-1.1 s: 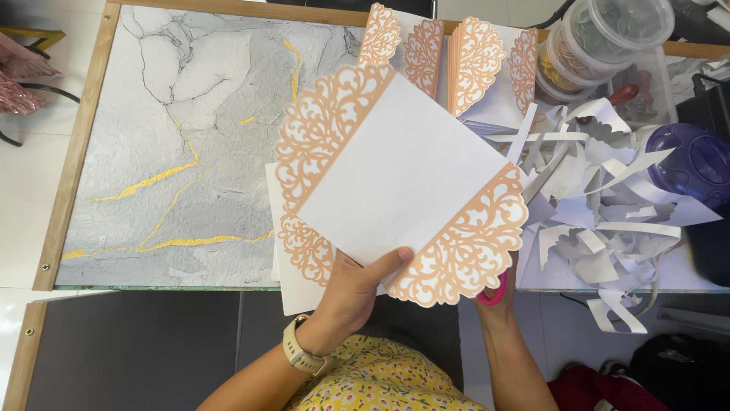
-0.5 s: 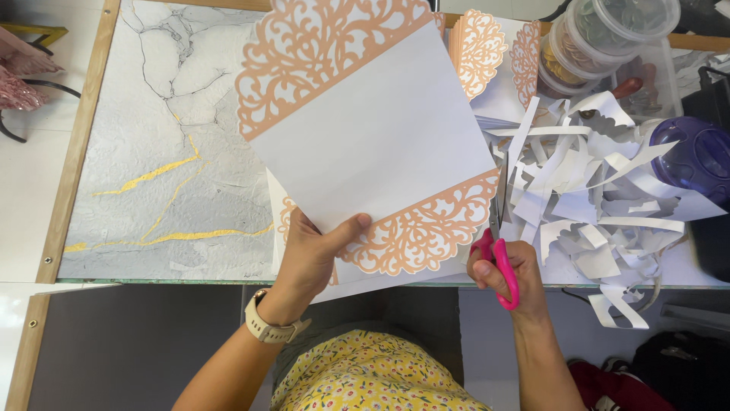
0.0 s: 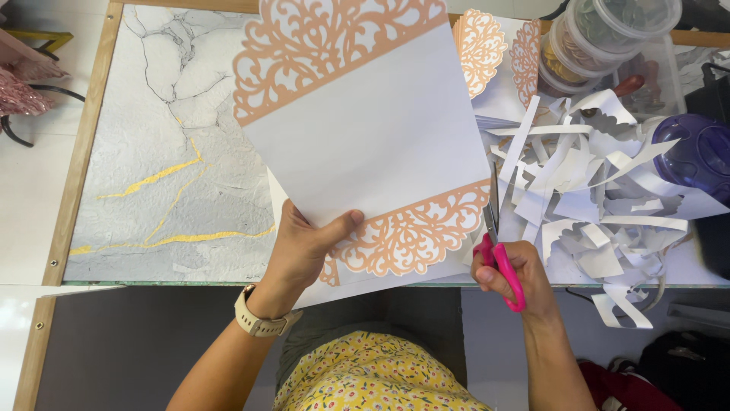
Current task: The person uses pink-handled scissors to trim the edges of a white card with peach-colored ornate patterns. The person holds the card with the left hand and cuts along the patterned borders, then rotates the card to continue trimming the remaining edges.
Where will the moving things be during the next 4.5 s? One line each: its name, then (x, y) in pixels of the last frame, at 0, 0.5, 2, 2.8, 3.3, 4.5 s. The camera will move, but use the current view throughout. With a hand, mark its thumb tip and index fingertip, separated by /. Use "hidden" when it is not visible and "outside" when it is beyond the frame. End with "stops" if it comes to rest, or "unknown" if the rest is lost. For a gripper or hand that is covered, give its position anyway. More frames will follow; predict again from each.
white card with peach lace borders: (365, 135) (371, 141) (408, 176) (410, 182) (429, 179) (291, 116)
pink-handled scissors: (494, 245) (498, 246) (525, 246) (527, 249) (527, 240) (532, 209)
left hand: (365, 210)/(355, 189) (368, 222)/(357, 188) (405, 242)/(387, 204) (406, 254)/(385, 202) (425, 246)/(409, 199) (282, 182)/(268, 161)
right hand: (473, 269)/(482, 289) (476, 271)/(473, 281) (496, 265)/(491, 278) (496, 270)/(506, 281) (504, 248)/(501, 257) (514, 243)/(513, 218)

